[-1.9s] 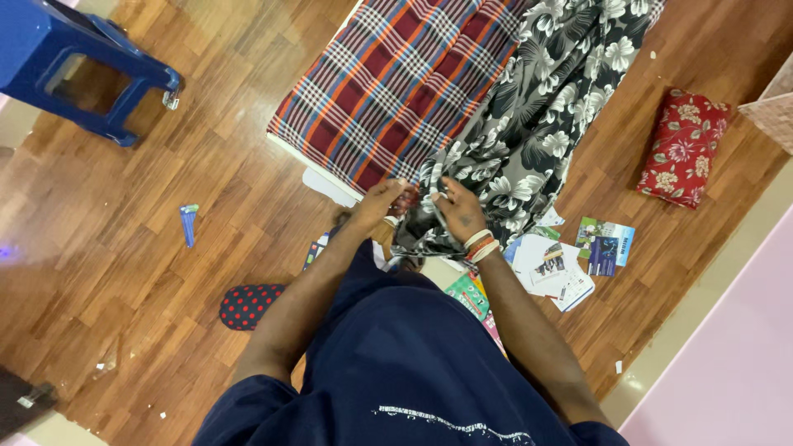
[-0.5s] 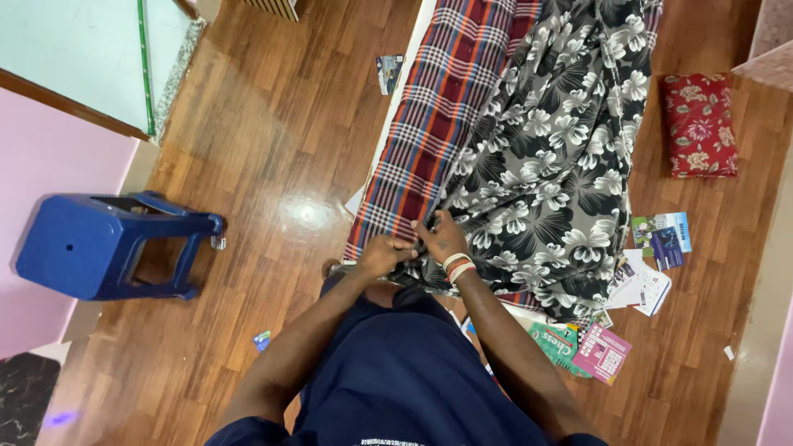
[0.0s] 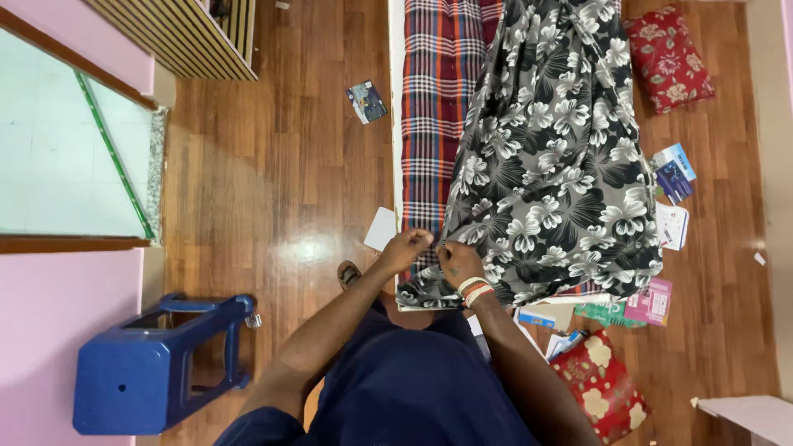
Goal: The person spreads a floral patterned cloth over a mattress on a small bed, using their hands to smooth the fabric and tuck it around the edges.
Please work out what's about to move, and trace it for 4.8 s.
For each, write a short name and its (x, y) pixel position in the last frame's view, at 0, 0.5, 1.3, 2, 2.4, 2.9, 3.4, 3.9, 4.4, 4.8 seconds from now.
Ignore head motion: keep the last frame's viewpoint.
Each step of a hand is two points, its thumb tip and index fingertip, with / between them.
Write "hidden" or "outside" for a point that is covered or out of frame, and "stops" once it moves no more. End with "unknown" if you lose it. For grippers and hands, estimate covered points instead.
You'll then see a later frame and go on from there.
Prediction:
black and grey floral cloth: (551, 161) (545, 167) (520, 120) (533, 90) (550, 57) (548, 61) (531, 24) (532, 44) outside outside
left hand: (431, 241)/(430, 240) (438, 215)/(429, 214) (387, 204)/(395, 201) (405, 119)/(406, 126) (425, 104)/(427, 104) (415, 56)/(423, 64) (415, 14)/(427, 22) outside outside outside
right hand: (439, 247)/(442, 251) (421, 256)/(425, 262) (395, 188)/(400, 180) (397, 171)/(397, 168) (422, 98)/(432, 106) (411, 102)/(410, 107) (418, 18)/(425, 24) (426, 53)/(422, 56) outside outside

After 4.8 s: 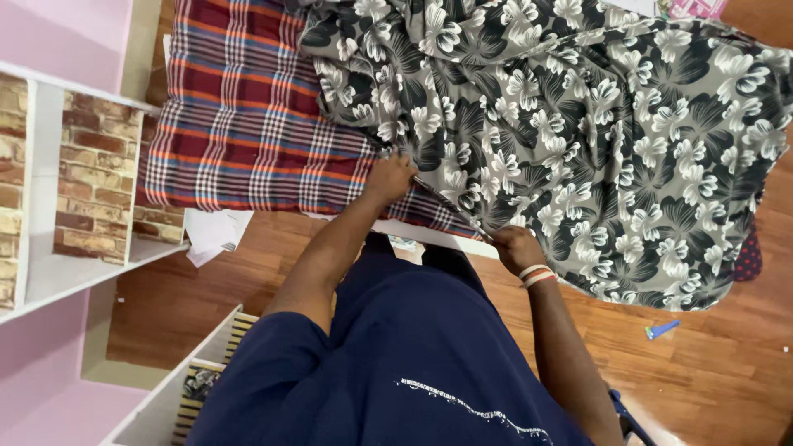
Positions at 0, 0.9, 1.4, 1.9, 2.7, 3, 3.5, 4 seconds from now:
black and grey floral cloth: (551, 136) (563, 130) (534, 132) (467, 122) (428, 142) (388, 134) (343, 129) (350, 113)
left hand: (407, 178)/(411, 176) (393, 184)/(403, 179) (373, 171)/(393, 149) (289, 181)/(305, 168) (231, 201)/(235, 194) (197, 197)/(203, 191) (195, 225)/(211, 210) (219, 115)/(210, 104)
right hand: (490, 242)/(487, 238) (450, 226)/(448, 222) (419, 215)/(418, 177) (345, 215)/(340, 208) (315, 231)/(323, 228) (290, 229)/(293, 224) (223, 161)/(250, 144) (175, 192)/(168, 182)

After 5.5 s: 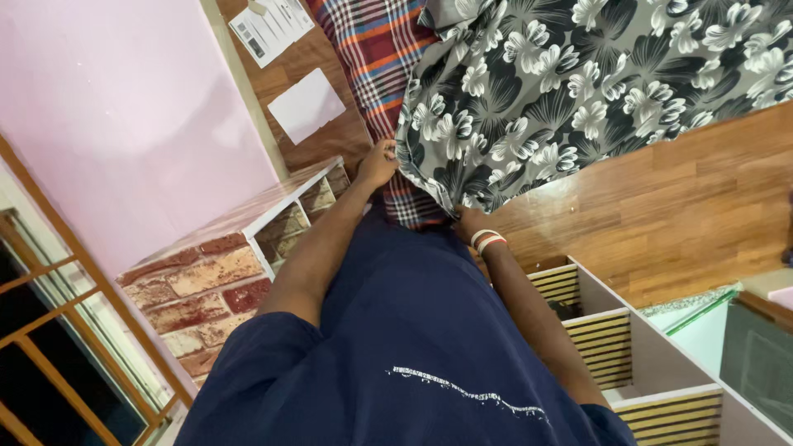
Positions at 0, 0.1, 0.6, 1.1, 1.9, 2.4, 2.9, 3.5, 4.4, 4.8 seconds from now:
black and grey floral cloth: (570, 81) (569, 80) (582, 67) (548, 53) (526, 74) (524, 52) (520, 29) (475, 35) (440, 20) (443, 51)
left hand: (398, 164)/(392, 147) (398, 161)/(393, 144) (392, 131)/(396, 128) (441, 49)/(454, 17) (413, 18)/(411, 18) outside outside outside outside outside
right hand: (453, 223)/(453, 210) (453, 224)/(453, 210) (453, 193)/(451, 188) (427, 167)/(426, 163) (398, 106)/(409, 93) (422, 95)/(425, 96) (402, 80)/(409, 74) (346, 85)/(351, 81) (343, 78)/(355, 71) (349, 95)/(361, 91)

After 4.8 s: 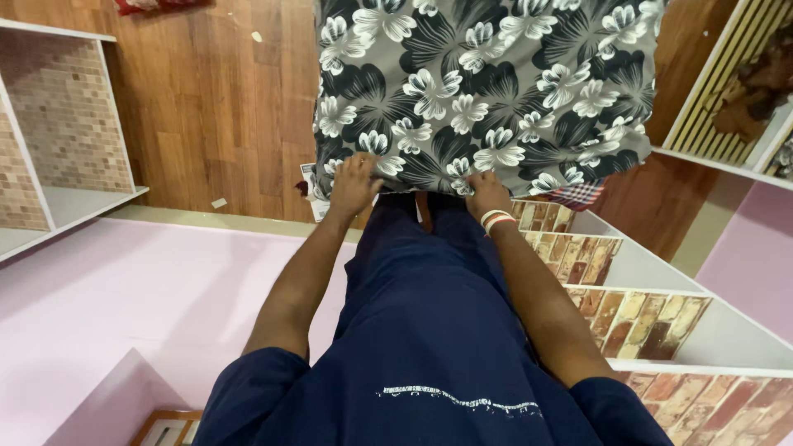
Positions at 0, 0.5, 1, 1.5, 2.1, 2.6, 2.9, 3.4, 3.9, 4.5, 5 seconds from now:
black and grey floral cloth: (483, 93) (492, 115) (495, 115) (478, 110) (477, 100) (499, 88) (496, 87) (502, 79) (493, 68) (501, 50) outside
left hand: (376, 176)/(368, 157) (404, 185)/(404, 182) (483, 200)/(490, 175) (497, 187)/(493, 182) (489, 200)/(494, 179) (498, 195)/(497, 193) (496, 200)/(497, 198) (402, 177)/(406, 167) (400, 186)/(404, 181) (359, 210)/(352, 207) (341, 244)/(336, 238)
right hand: (468, 197)/(468, 184) (514, 187)/(511, 184) (592, 172)/(598, 176) (593, 201)/(595, 203) (597, 201)/(600, 201) (626, 218)/(629, 219) (626, 216)/(633, 218) (497, 183)/(498, 170) (495, 184)/(494, 181) (476, 213)/(478, 210) (487, 183)/(486, 180)

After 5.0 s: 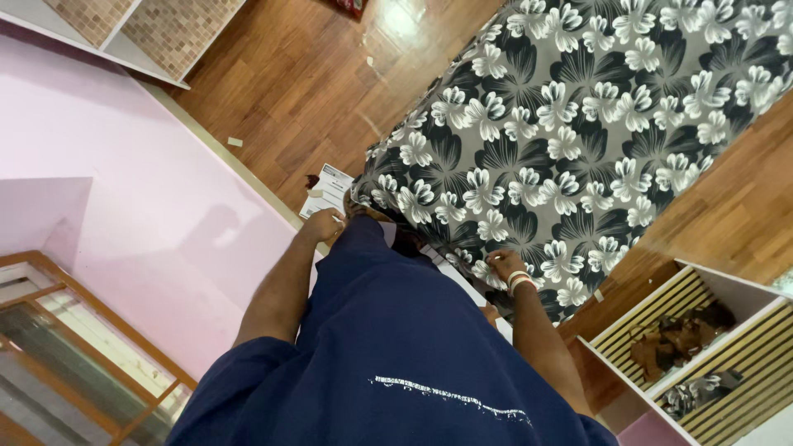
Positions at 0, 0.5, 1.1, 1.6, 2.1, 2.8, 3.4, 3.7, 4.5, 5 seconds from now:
black and grey floral cloth: (570, 142) (607, 138) stops
left hand: (346, 226)/(344, 220) (290, 192)/(289, 190) (233, 110)/(234, 111) (256, 59)/(249, 65) outside outside outside outside outside outside
right hand: (486, 256)/(485, 255) (414, 219)/(417, 218) (379, 141)/(382, 142) (396, 93)/(395, 98) outside/(473, 4) outside outside outside outside outside

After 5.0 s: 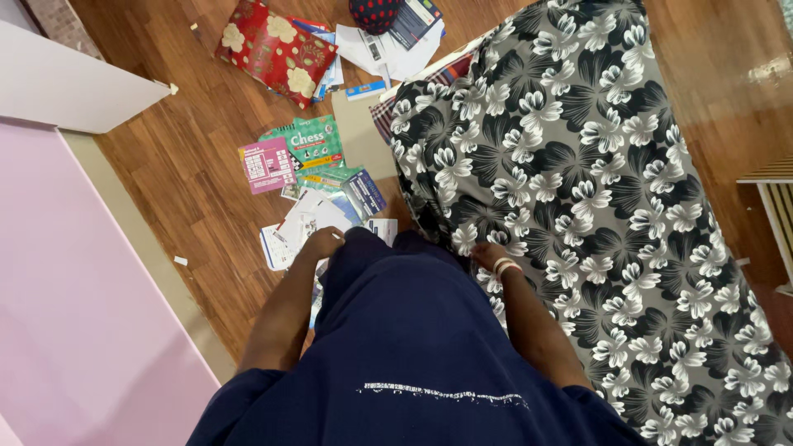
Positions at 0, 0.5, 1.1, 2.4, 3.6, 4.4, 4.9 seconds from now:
black and grey floral cloth: (589, 217) (589, 217) (563, 193) (559, 197) (519, 207) (494, 213) (487, 209)
left hand: (347, 242)/(345, 238) (358, 159)/(360, 157) (408, 108)/(417, 83) (382, 122)/(383, 74) (345, 116)/(330, 113) (342, 108)/(334, 100) (391, 124)/(426, 109)
right hand: (466, 249)/(468, 247) (455, 187)/(455, 185) (404, 136)/(421, 132) (433, 186)/(443, 176) (421, 210)/(422, 208) (380, 231)/(376, 237) (414, 167)/(442, 155)

